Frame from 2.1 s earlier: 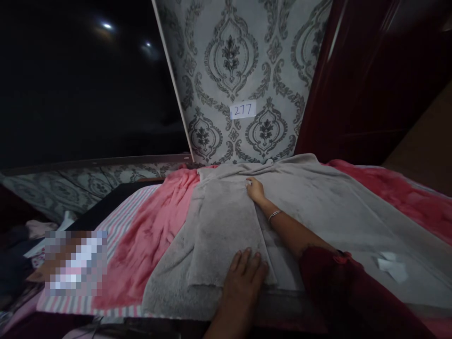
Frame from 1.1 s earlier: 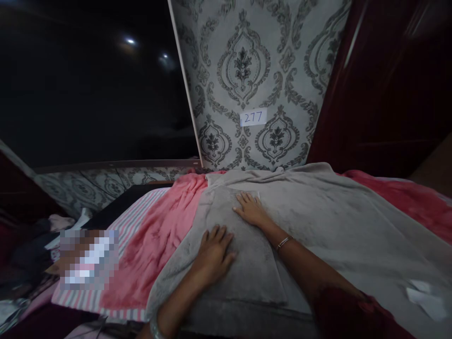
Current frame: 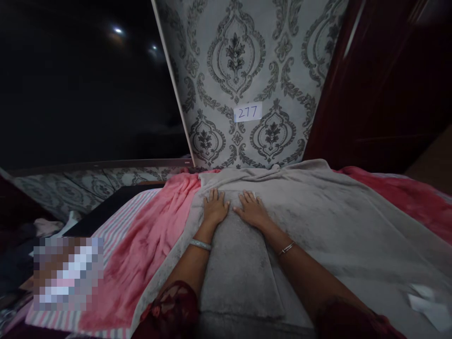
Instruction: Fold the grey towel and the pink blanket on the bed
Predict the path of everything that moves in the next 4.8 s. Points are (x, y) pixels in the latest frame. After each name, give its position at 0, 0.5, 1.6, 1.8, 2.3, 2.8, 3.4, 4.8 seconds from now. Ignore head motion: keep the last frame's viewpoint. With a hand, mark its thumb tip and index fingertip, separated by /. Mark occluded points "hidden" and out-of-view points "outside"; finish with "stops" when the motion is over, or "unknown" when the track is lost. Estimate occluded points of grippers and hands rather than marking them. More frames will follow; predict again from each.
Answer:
grey plush towel: (286, 250) (286, 247) (292, 249) (294, 245) (297, 243) (288, 240) (296, 242) (297, 244)
left hand: (228, 201)/(223, 193) (230, 202)/(224, 192) (238, 254)/(246, 240) (242, 220)/(245, 208) (259, 210)/(258, 198) (248, 191)/(247, 189) (257, 190)/(255, 189) (267, 198)/(267, 188)
right hand: (234, 206)/(239, 195) (243, 205)/(240, 196) (243, 206)/(238, 197) (243, 232)/(238, 214) (279, 256)/(278, 255) (265, 272)/(271, 271) (281, 269)/(281, 261) (250, 304)/(236, 267)

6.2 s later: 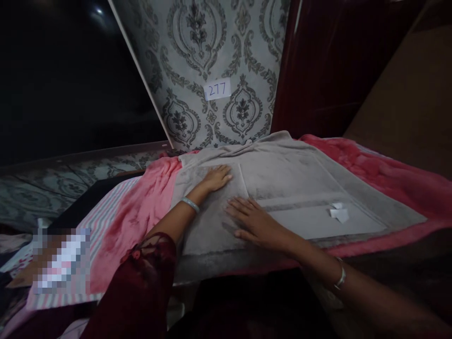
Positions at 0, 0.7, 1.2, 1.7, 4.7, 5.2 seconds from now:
grey plush towel: (261, 200) (255, 195) (254, 196) (254, 196) (227, 199) (229, 200)
left hand: (230, 176)/(230, 168) (241, 174)/(238, 166) (242, 173)/(238, 165) (241, 174)/(239, 166) (201, 176)/(200, 171) (203, 182)/(200, 172)
right hand: (231, 242)/(220, 217) (329, 198)/(321, 185) (351, 196)/(347, 196) (342, 195)/(346, 194) (213, 230)/(205, 221) (223, 245)/(213, 225)

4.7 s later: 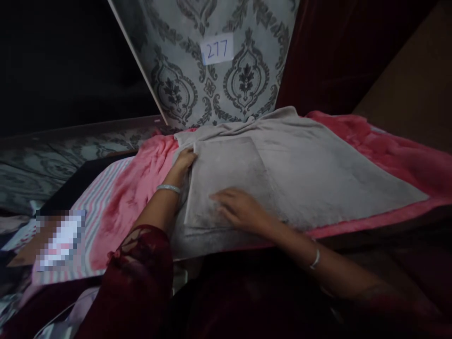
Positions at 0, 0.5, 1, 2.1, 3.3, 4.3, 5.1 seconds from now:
grey plush towel: (227, 179) (229, 180) (228, 182) (230, 186) (224, 183) (231, 191) (230, 190)
left hand: (199, 156)/(197, 150) (201, 163)/(197, 152) (200, 189)/(190, 172) (195, 220)/(202, 205) (217, 156)/(216, 148) (257, 196)/(265, 180) (238, 208)/(243, 183)
right hand: (215, 210)/(206, 202) (225, 224)/(214, 206) (227, 208)/(215, 193) (195, 160)/(192, 153) (231, 235)/(209, 220) (238, 150)/(230, 146) (217, 161)/(209, 155)

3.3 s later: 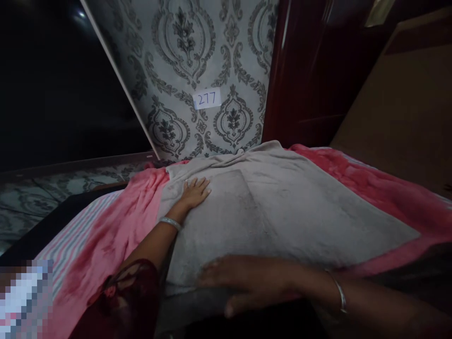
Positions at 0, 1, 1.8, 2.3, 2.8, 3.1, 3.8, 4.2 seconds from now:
grey plush towel: (215, 221) (223, 228) (223, 229) (228, 233) (223, 231) (222, 226) stops
left hand: (209, 190)/(209, 180) (251, 236)/(259, 217) (231, 253)/(235, 221) (231, 271)/(235, 236) (174, 271)/(173, 250) (180, 262)/(170, 237) (168, 252)/(189, 236) (168, 257)/(189, 244)
right hand: (220, 299)/(196, 275) (231, 182)/(223, 178) (209, 195)/(202, 188) (209, 200)/(201, 193) (211, 199)/(204, 194) (203, 241)/(189, 236) (275, 231)/(255, 217) (278, 237)/(249, 228)

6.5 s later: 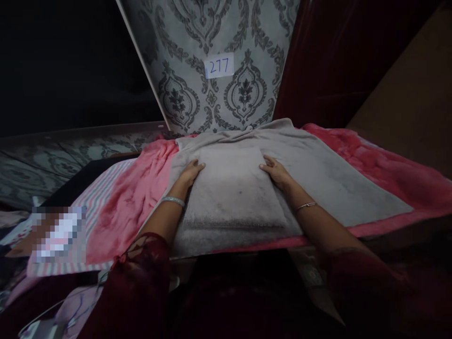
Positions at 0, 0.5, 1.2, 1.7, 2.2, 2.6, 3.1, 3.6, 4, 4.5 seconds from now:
left hand: (208, 164)/(200, 158) (201, 194)/(189, 179) (194, 205)/(192, 192) (194, 227)/(187, 200) (190, 231)/(189, 198) (185, 221)/(187, 200) (196, 186)/(194, 178) (202, 169)/(196, 162) (203, 171)/(196, 159) (200, 171)/(191, 159)
right hand: (258, 166)/(260, 156) (272, 197)/(272, 182) (272, 207)/(269, 190) (217, 228)/(205, 213) (216, 225)/(200, 216) (224, 232)/(207, 219) (273, 179)/(272, 172) (263, 169)/(264, 162) (262, 171)/(262, 160) (262, 170)/(259, 157)

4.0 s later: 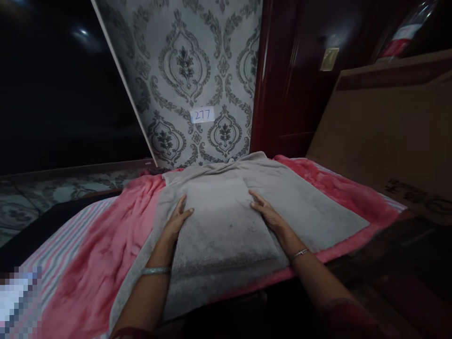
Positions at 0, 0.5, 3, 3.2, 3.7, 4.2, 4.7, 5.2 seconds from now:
grey plush towel: (220, 221) (221, 220) (233, 219) (215, 216) (221, 220) (220, 223) (225, 213) (224, 223)
left hand: (195, 207)/(186, 195) (191, 207)/(182, 195) (196, 218)/(185, 204) (193, 238)/(181, 216) (190, 253)/(182, 231) (187, 251)/(179, 232) (209, 244)/(207, 226) (259, 284)/(263, 249)

